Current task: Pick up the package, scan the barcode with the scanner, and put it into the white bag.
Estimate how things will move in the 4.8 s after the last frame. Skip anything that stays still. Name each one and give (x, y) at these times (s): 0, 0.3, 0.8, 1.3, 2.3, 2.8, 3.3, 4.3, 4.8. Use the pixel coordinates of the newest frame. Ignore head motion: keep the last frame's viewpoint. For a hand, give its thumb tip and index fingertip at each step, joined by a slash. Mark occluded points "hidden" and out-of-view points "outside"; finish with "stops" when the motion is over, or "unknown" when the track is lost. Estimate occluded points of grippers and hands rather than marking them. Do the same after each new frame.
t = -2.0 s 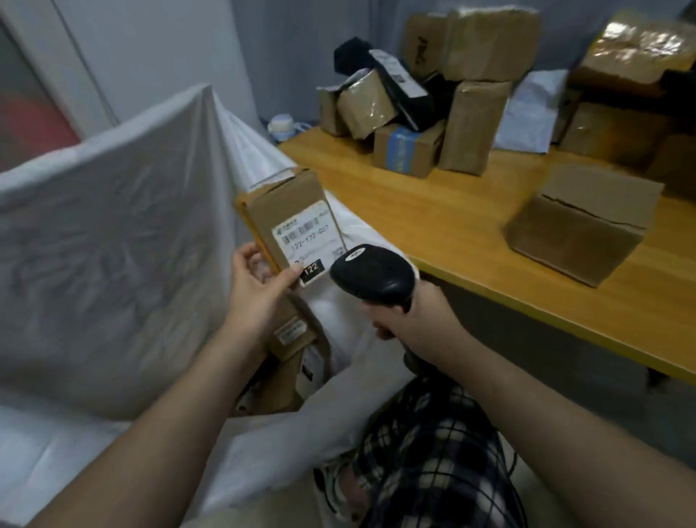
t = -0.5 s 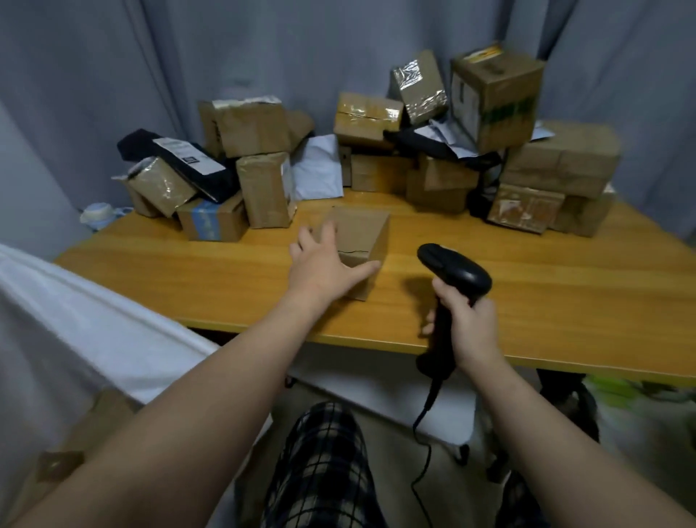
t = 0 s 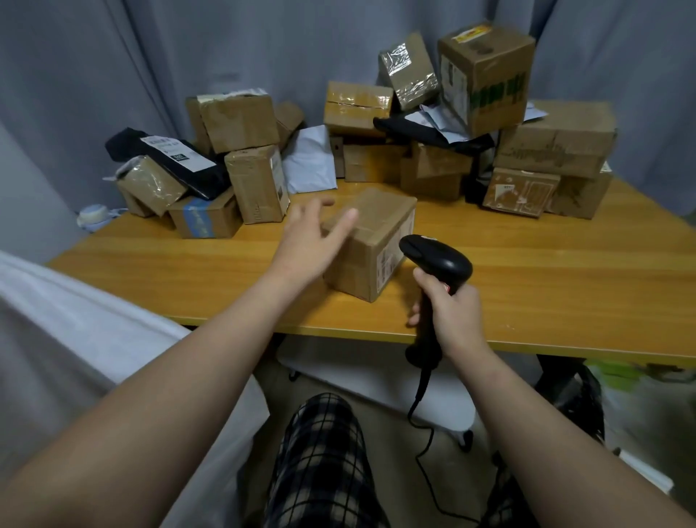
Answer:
black barcode scanner: (435, 274) (436, 275) (434, 279) (436, 271) (356, 269) (152, 367) (172, 396) (356, 221) (353, 225)
plain cardboard box with white label: (369, 244) (369, 240) (364, 240) (352, 229) (290, 236) (17, 384) (115, 443) hidden hidden
left hand: (353, 209)/(331, 197) (384, 266)/(324, 203) (373, 235)/(351, 181) (348, 247)/(304, 205) (298, 254)/(239, 211) (45, 389)/outside (137, 438)/(130, 403) (271, 189)/(225, 157) (280, 177)/(248, 157)
right hand: (415, 270)/(413, 286) (414, 272)/(412, 284) (412, 277)/(413, 293) (407, 276)/(422, 297) (326, 284)/(333, 284) (129, 390)/(154, 391) (167, 414)/(186, 416) (342, 209)/(340, 229) (338, 215)/(338, 231)

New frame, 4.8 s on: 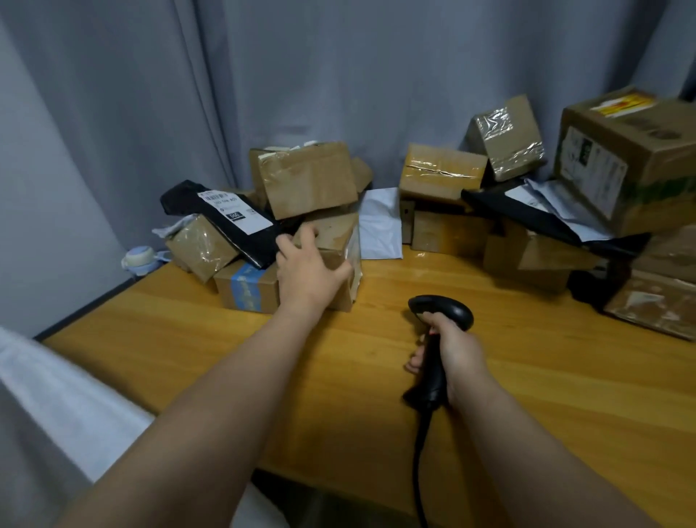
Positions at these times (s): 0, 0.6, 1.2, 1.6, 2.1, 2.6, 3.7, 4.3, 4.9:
black barcode scanner: (438, 330) (561, 409) (607, 408) (563, 461) (588, 500) (557, 495) (199, 508) (429, 424) (465, 439)
cardboard box labeled 150: (329, 259) (437, 384) (436, 385) (430, 388) (429, 388) (434, 408) outside hidden hidden
small box labeled 070, marked 4-1-2: (308, 180) (308, 180) (308, 180) (308, 180) (308, 180) (308, 180) (308, 180) (314, 339) (361, 369)
left hand: (350, 258)/(314, 230) (425, 347)/(401, 303) (415, 337)/(395, 313) (405, 334)/(392, 312) (401, 335)/(388, 314) (410, 354)/(382, 315) (97, 489)/(73, 436) (283, 398)/(272, 334) (367, 404)/(313, 324)
right hand: (419, 314)/(417, 333) (514, 400)/(512, 415) (562, 405)/(566, 372) (517, 465)/(577, 527) (532, 491)/outside (502, 496)/(526, 522) outside (403, 412)/(406, 421) (436, 429)/(438, 444)

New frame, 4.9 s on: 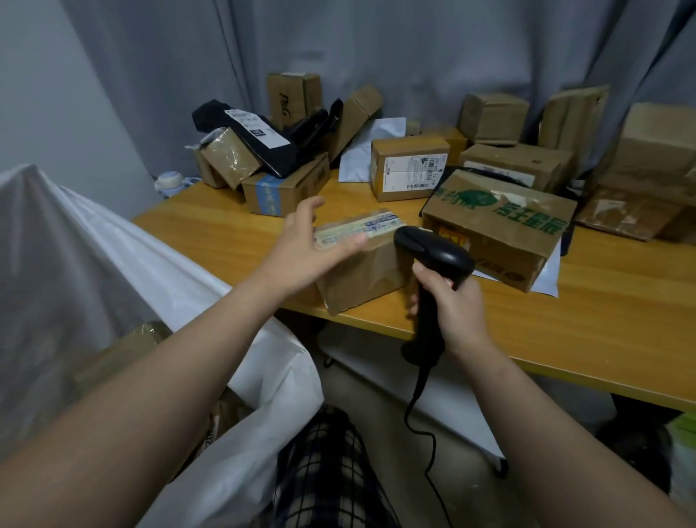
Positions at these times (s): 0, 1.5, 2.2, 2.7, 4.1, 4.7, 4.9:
black barcode scanner: (433, 271) (461, 259) (441, 280) (444, 287) (272, 356) (271, 236) (290, 252)
small box labeled 070, marked 4-1-2: (363, 261) (377, 275) (362, 247) (361, 247) (98, 435) (102, 368) (139, 383)
left hand: (363, 235)/(325, 196) (341, 231)/(344, 251) (368, 255)/(347, 195) (367, 255)/(348, 193) (149, 421)/(104, 393) (146, 348)/(85, 313) (175, 361)/(128, 323)
right hand: (413, 266)/(414, 275) (426, 263)/(446, 241) (413, 293)/(418, 298) (414, 301)/(420, 300) (275, 382)/(273, 364) (246, 274)/(249, 264) (268, 287)/(271, 277)

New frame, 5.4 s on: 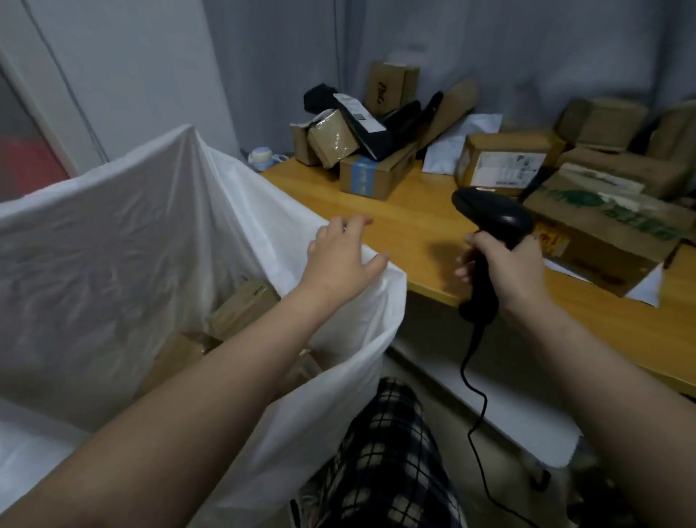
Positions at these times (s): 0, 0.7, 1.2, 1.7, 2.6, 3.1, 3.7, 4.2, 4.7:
black barcode scanner: (490, 231) outside outside (668, 306) outside (612, 251) (615, 255) (537, 184) (304, 273)
cardboard box with green print and yellow sticker: (604, 229) (570, 234) (524, 258) (512, 275) (550, 227) (503, 214) (506, 213) (464, 149) (225, 304)
left hand: (386, 248)/(368, 215) (570, 212)/(535, 196) (512, 193)/(490, 220) (502, 220)/(473, 237) (542, 255)/(510, 213) (510, 235)/(458, 169) (509, 233)/(457, 167) (456, 173)/(392, 90) (244, 313)/(215, 242)
right hand: (467, 235)/(465, 243) outside/(693, 232) (676, 254)/(662, 265) (626, 280)/(623, 272) (654, 216)/(673, 195) (571, 254)/(611, 289) (573, 255)/(591, 280) (486, 198)/(499, 185) (283, 288)/(299, 292)

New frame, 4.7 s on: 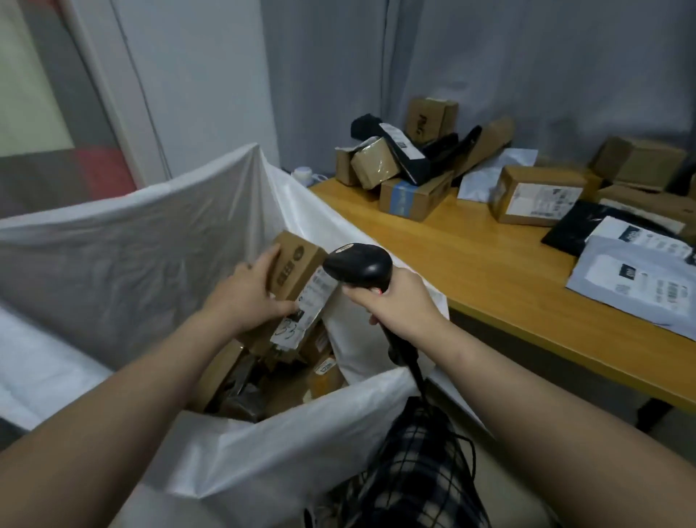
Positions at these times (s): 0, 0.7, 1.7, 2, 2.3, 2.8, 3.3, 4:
black barcode scanner: (363, 274) (533, 276) outside outside outside (650, 307) (645, 309) (653, 301)
cardboard box with green print and yellow sticker: (287, 296) (280, 347) hidden hidden hidden hidden hidden hidden
light gray mailer labeled 060: (636, 285) (636, 285) (586, 300) (574, 304) (587, 283) (559, 250) (554, 250) (566, 248)
left hand: (300, 308)/(279, 241) (432, 281)/(430, 252) (632, 302)/(605, 298) (587, 292)/(531, 271) (574, 257)/(561, 251) (538, 243)/(539, 241) (533, 245)/(534, 244) (539, 240)/(539, 243)
right hand: (343, 286)/(356, 292) (507, 276)/(517, 289) (690, 326)/(694, 340) (689, 326)/(692, 339) (689, 326)/outside (607, 308)/(654, 347) (604, 312)/(654, 353) (610, 304)/(654, 344)

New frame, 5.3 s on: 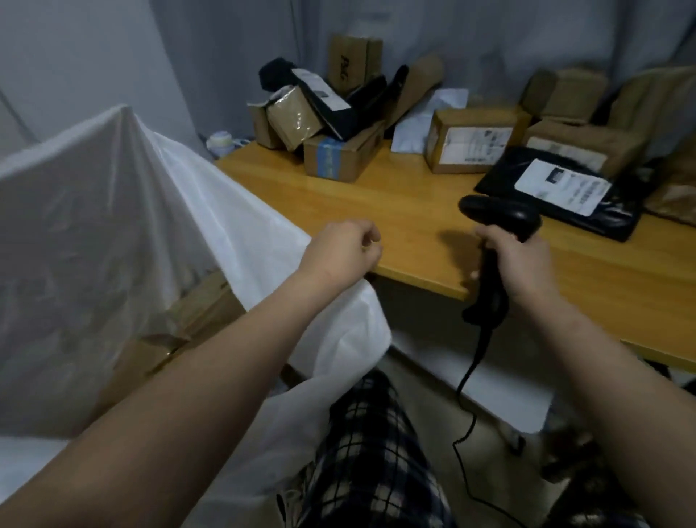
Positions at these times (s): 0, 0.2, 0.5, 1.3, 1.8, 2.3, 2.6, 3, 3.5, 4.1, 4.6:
black barcode scanner: (498, 235) (630, 247) outside (664, 244) (657, 245) (598, 206) (590, 217) (582, 222) (492, 198) (317, 282) (548, 199)
black plastic mailer labeled 060: (562, 188) (562, 188) (566, 186) (535, 222) (505, 218) (490, 167) (480, 167) (474, 168) (421, 148) (231, 365) (295, 362)
left hand: (379, 240)/(377, 235) (478, 233)/(473, 222) (550, 212)/(550, 187) (559, 229)/(518, 199) (510, 202)/(498, 187) (477, 180)/(468, 162) (468, 182)/(451, 163) (462, 182)/(444, 165) (405, 173)/(383, 154) (248, 311)/(232, 292) (424, 198)/(420, 177)
right hand: (472, 226)/(480, 233) (610, 226)/(602, 242) (673, 235)/(659, 250) (643, 231)/(632, 243) (638, 228)/(628, 241) (556, 213)/(592, 251) (552, 221)/(556, 248) (549, 225)/(540, 239) (460, 206)/(461, 224) (294, 288)/(313, 301) (537, 183)/(523, 203)

